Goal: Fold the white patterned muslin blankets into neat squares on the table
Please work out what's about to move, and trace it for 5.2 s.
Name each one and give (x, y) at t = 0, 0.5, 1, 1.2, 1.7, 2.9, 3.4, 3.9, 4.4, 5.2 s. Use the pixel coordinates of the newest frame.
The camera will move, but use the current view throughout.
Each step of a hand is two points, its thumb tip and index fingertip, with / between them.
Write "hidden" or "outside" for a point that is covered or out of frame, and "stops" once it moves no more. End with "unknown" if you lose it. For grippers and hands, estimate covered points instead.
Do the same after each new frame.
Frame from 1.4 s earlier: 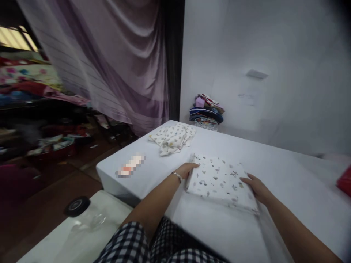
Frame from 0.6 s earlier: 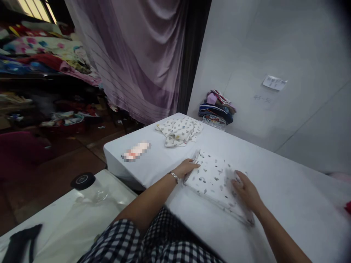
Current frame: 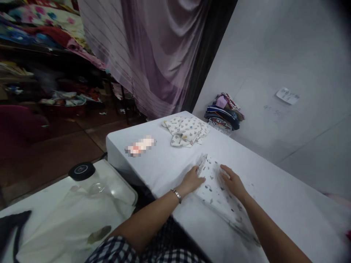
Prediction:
right hand: (222, 173)/(219, 166) (210, 158)/(207, 154) (211, 158)/(207, 156) (210, 158)/(206, 155) (210, 157)/(210, 156) (208, 157)/(206, 156) (210, 158)/(209, 158) (209, 157)/(207, 157) (208, 157)/(206, 155) (208, 158)/(204, 156)

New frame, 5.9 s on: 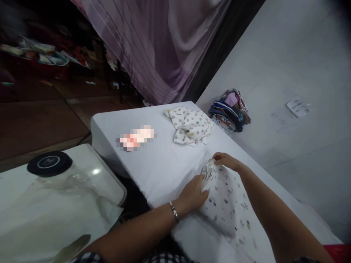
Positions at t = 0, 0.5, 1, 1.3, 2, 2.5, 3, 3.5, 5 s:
folded white patterned muslin blanket: (226, 204) (227, 204) (225, 204) (223, 203) (231, 205) (222, 195) (216, 189) (247, 209) (253, 218)
left hand: (206, 191)/(205, 175) (204, 192)/(207, 177) (201, 201)/(197, 198) (201, 200)/(195, 196) (215, 190)/(202, 182) (208, 172)/(201, 168) unknown
right hand: (215, 164)/(212, 161) (215, 163)/(211, 159) (212, 163)/(208, 157) (212, 162)/(211, 156) (259, 224)/(260, 215) (243, 232)/(249, 216) (248, 211)/(253, 202) (275, 211)/(276, 202) (224, 234)/(229, 217)

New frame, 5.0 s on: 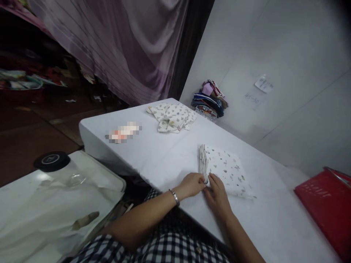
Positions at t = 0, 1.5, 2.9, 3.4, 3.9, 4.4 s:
left hand: (204, 186)/(205, 184) (199, 157)/(200, 156) (202, 153)/(203, 155) (206, 151)/(203, 154) (204, 150)/(202, 155) (207, 147)/(205, 145)
right hand: (206, 188)/(208, 175) (210, 162)/(209, 159) (210, 162)/(208, 159) (204, 163)/(205, 159) (195, 179)/(201, 164) (196, 183)/(200, 166)

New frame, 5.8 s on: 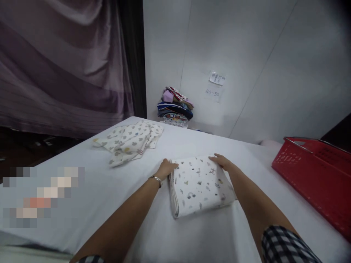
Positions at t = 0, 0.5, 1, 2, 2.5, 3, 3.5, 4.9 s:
folded white patterned muslin blanket: (200, 184) (201, 184) (201, 167) (195, 183) stops
left hand: (179, 165)/(170, 161) (179, 163)/(178, 164) (177, 156)/(176, 136) (184, 225)/(186, 204) (186, 206)/(182, 209) (186, 205)/(181, 211) (186, 205)/(181, 211) (184, 213)/(190, 203)
right hand: (209, 157)/(214, 154) (215, 156)/(213, 147) (233, 149)/(227, 134) (231, 209)/(223, 193) (224, 196)/(217, 192) (226, 202)/(222, 196) unknown

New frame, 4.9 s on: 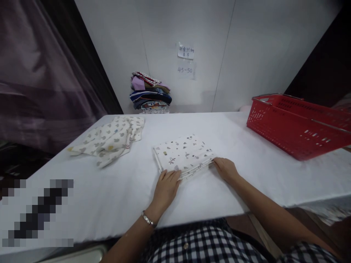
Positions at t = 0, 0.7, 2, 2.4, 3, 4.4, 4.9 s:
left hand: (179, 180)/(183, 172) (179, 190)/(184, 177) (158, 170)/(160, 166) (159, 163)/(162, 164) (160, 163)/(161, 163) (159, 147)/(160, 149) (154, 153)/(156, 157)
right hand: (215, 162)/(213, 163) (204, 169)/(203, 156) (164, 169)/(168, 168) (162, 170)/(167, 169) (162, 167)/(166, 168) (165, 173)/(165, 170) (162, 176)/(164, 170)

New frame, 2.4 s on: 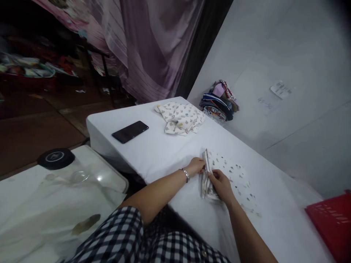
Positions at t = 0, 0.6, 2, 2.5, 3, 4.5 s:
left hand: (206, 163)/(207, 166) (206, 164)/(206, 164) (210, 149)/(208, 151) (208, 153)/(205, 156) (212, 160)/(211, 161) (209, 152)/(207, 150)
right hand: (209, 173)/(210, 174) (211, 171)/(211, 173) (208, 177)/(207, 173) (205, 176)/(206, 172) (205, 189)/(205, 175) (193, 193)/(197, 173)

